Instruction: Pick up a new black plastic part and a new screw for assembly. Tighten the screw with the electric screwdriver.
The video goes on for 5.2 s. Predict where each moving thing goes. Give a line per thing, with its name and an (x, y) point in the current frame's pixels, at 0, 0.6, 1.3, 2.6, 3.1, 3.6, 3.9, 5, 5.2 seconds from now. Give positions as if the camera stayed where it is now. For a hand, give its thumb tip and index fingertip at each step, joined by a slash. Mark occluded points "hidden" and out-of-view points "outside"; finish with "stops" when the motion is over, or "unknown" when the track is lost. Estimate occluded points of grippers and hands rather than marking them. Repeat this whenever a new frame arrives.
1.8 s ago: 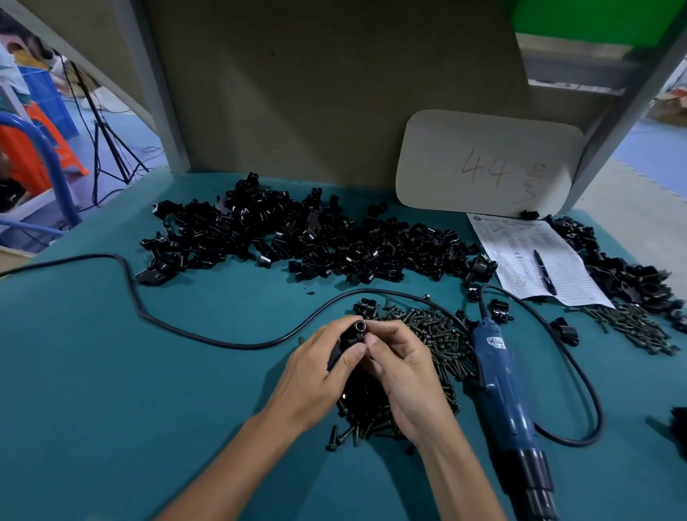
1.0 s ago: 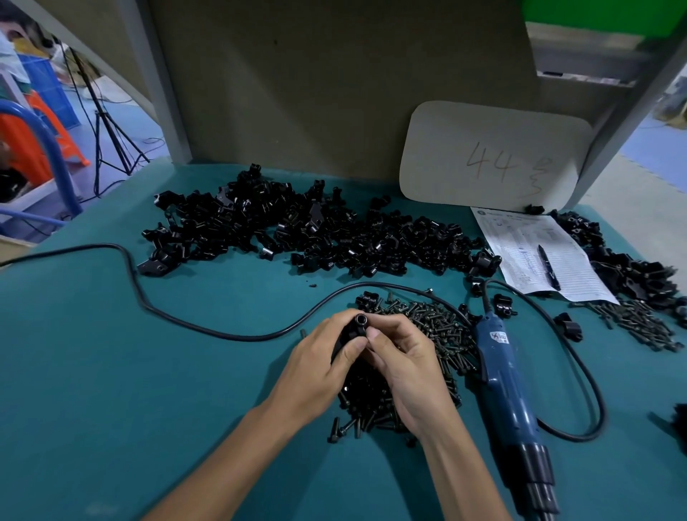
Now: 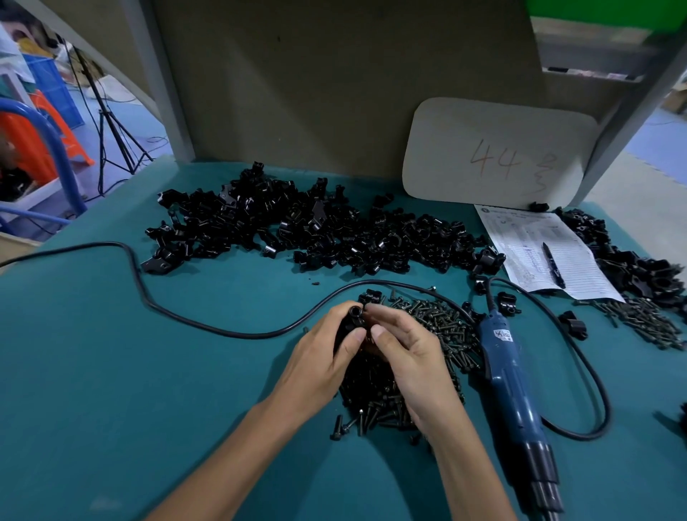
blue electric screwdriver: (515, 401) (515, 401) (515, 401) (515, 401) (515, 401) (515, 401) (515, 401) (488, 319) (486, 320)
black plastic clamp assembly: (351, 324) (347, 324) (351, 327) (356, 332) stops
dark metal screw: hidden (405, 332) (379, 324) (371, 330) (372, 334) hidden hidden (377, 341) (378, 339)
left hand: (362, 327)/(364, 304) (357, 329)/(359, 307) (360, 330)/(361, 307) (363, 339)/(366, 316) stops
right hand: (374, 327)/(364, 306) (404, 333)/(403, 327) (384, 326)/(385, 317) (376, 332)/(371, 324) (375, 326)/(369, 337) (380, 322)/(378, 353) (375, 325)/(374, 353) (531, 290)/(488, 293) (533, 293)/(494, 289)

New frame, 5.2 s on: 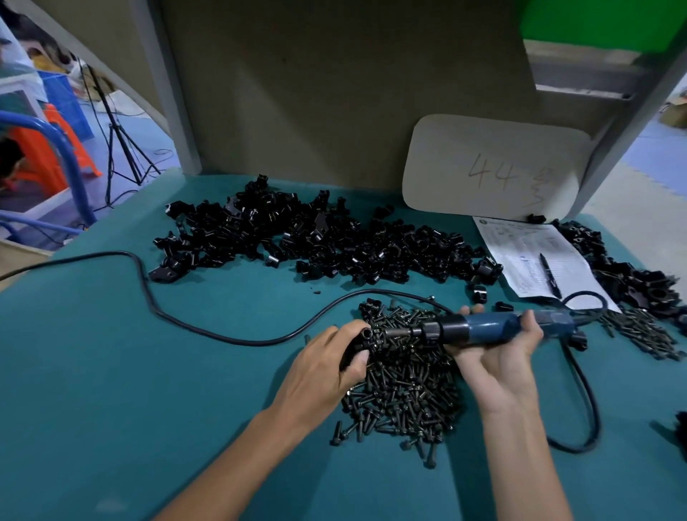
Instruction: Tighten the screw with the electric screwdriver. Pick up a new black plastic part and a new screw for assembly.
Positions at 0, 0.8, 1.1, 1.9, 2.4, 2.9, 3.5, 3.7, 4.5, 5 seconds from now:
blue electric screwdriver: (483, 329) (486, 330) (482, 329) (478, 332) (476, 333) (479, 330) (550, 359) (534, 388) (522, 394) (522, 394)
black plastic clamp assembly: (357, 344) (360, 347) (360, 347) (360, 346) (361, 347) (355, 346) (324, 316) (324, 336) (339, 341) (336, 334)
left hand: (364, 349)/(366, 325) (366, 353)/(371, 335) (365, 354)/(368, 332) (365, 353)/(368, 329) (367, 354)/(369, 330) (365, 348)/(367, 326) (315, 309)/(326, 296) (313, 324)/(319, 323) (362, 335)/(350, 329) (351, 323)/(356, 322)
right hand: (528, 303)/(491, 299) (523, 309)/(487, 308) (514, 306)/(481, 310) (511, 310)/(477, 310) (510, 310)/(476, 310) (526, 309)/(481, 303) (512, 333)/(541, 327) (503, 386)/(534, 370) (409, 347)/(411, 345) (398, 319)/(392, 321)

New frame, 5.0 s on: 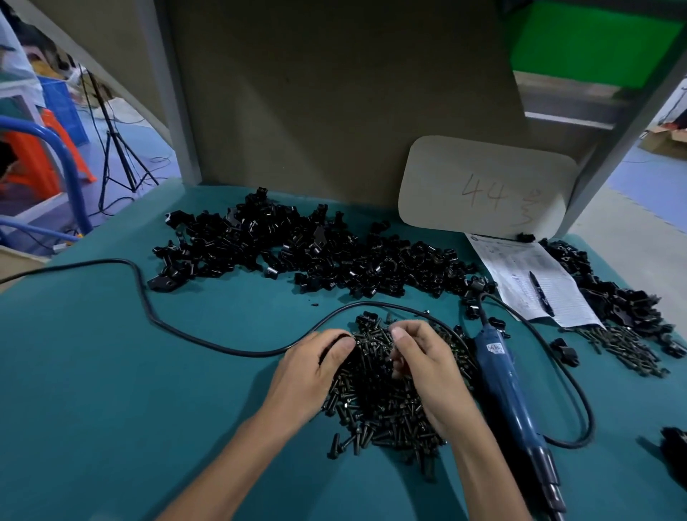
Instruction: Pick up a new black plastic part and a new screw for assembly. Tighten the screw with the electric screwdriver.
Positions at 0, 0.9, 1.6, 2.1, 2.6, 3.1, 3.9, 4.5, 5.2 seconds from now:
blue electric screwdriver: (513, 405) (513, 405) (513, 405) (513, 405) (513, 405) (514, 406) (481, 356) (480, 356) (473, 357)
black plastic clamp assembly: (335, 346) (337, 359) (347, 361) (350, 363) (356, 367) (349, 362) (355, 378) (360, 391) (356, 382)
dark metal screw: (390, 334) (356, 351) (363, 349) hidden hidden hidden (372, 375) (375, 388) (369, 382)
left hand: (350, 335)/(354, 334) (326, 333)/(319, 354) (361, 363)/(356, 342) (362, 367)/(359, 343) (365, 372)/(360, 346) (364, 361)/(350, 354) (370, 381)/(351, 373) (371, 392)/(354, 384) (378, 391)/(349, 378)
right hand: (394, 332)/(389, 334) (361, 348)/(356, 348) (368, 347)/(358, 339) (369, 349)/(366, 368) (370, 346)/(367, 382) (487, 402)/(526, 369) (522, 325)/(492, 325) (512, 332)/(490, 330) (502, 330)/(485, 336)

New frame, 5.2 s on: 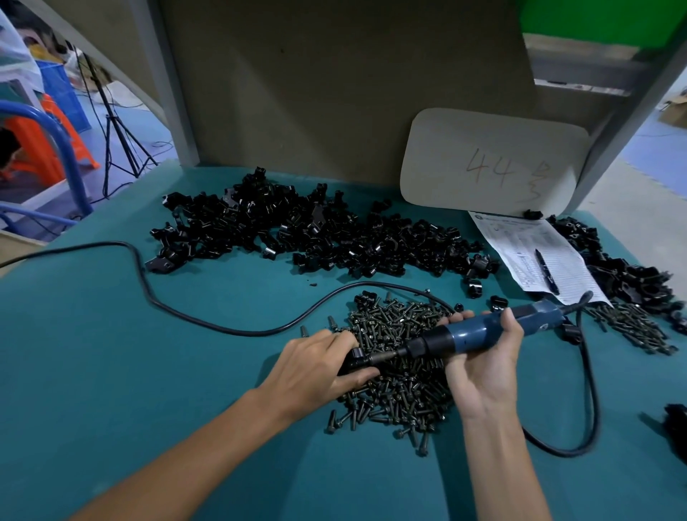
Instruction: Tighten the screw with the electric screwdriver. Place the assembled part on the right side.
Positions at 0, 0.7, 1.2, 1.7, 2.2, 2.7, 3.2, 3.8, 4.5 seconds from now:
blue electric screwdriver: (472, 334) (468, 336) (497, 332) (528, 329) (501, 383) (496, 390) stops
black plastic clamp assembly: (352, 360) (351, 359) (349, 353) (313, 331) (404, 321) (678, 464) outside hidden hidden
left hand: (374, 368)/(346, 356) (375, 363)/(347, 355) (369, 354)/(350, 354) (333, 316)/(324, 345) (418, 319)/(419, 315) (484, 356)/(486, 327) (334, 280)/(327, 265) (249, 258)/(229, 226) (286, 264)/(280, 235)

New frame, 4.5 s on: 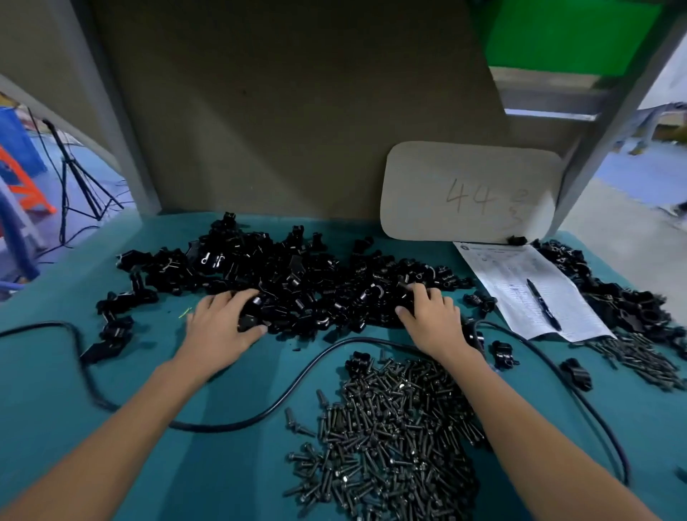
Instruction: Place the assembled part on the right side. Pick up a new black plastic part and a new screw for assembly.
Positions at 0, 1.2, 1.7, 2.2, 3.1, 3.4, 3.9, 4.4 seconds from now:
small black plastic clamp cap: (408, 300) (416, 354) (420, 364) (422, 410) (408, 376) (391, 379) (385, 384) (382, 385)
black plastic clamp body: hidden hidden hidden (241, 292) (350, 369) (348, 379) (362, 397) (362, 397)
left hand: (264, 326)/(254, 292) (239, 256)/(219, 243) (264, 283)/(260, 287) (228, 315)/(237, 301) (348, 357)/(352, 352) (361, 384)/(373, 371) (385, 403)/(383, 359) (378, 399)/(375, 356)
right hand: (401, 307)/(410, 289) (415, 358)/(404, 350) (426, 371)/(408, 363) (417, 409)/(406, 406) (412, 399)/(402, 362) (391, 392)/(388, 356) (383, 401)/(384, 365) (388, 395)/(384, 372)

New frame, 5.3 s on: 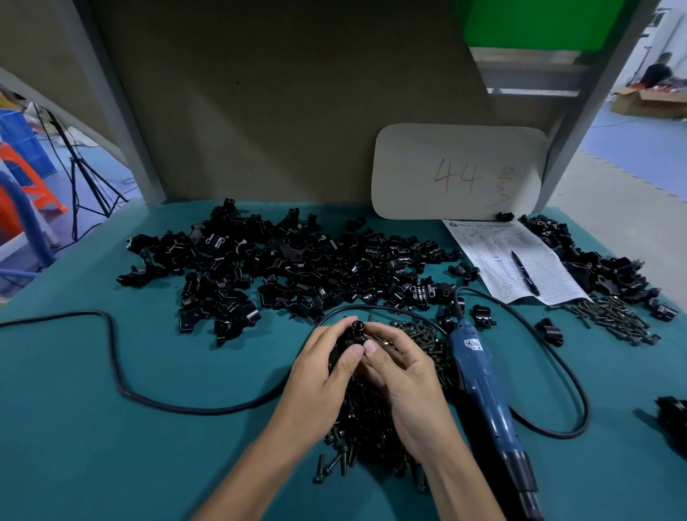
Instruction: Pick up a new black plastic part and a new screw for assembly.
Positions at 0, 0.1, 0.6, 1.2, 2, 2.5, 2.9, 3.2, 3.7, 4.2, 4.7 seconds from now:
blue electric screwdriver: (491, 407) (491, 407) (491, 407) (491, 407) (491, 407) (491, 407) (491, 407) (491, 407) (491, 407) (492, 405) (466, 338)
small black plastic clamp cap: (359, 333) (358, 333) (359, 333) (358, 333) (329, 342) (338, 344) (346, 350) (349, 353) (352, 356) (339, 356) (347, 353)
black plastic clamp body: (343, 343) (343, 343) (343, 343) (344, 344) (318, 354) (324, 357) (331, 361) stops
dark metal screw: hidden hidden hidden hidden hidden (358, 349) (355, 354) (358, 356) (357, 359) (356, 362) (355, 365)
left hand: (358, 344)/(355, 314) (358, 344)/(356, 315) (357, 346)/(358, 317) (357, 346)/(356, 317) (332, 353)/(327, 327) (339, 356)/(334, 330) (345, 361)/(341, 334) (348, 364)/(344, 336) (352, 369)/(350, 342) (351, 369)/(348, 339) (349, 367)/(343, 337)
right hand: (365, 339)/(360, 320) (365, 339)/(361, 320) (366, 343)/(362, 322) (365, 344)/(361, 323) (372, 372)/(356, 361) (372, 348)/(362, 338) (363, 351)/(350, 339) (364, 353)/(355, 342) (361, 348)/(366, 381) (464, 396)/(503, 355) (479, 325)/(469, 322)

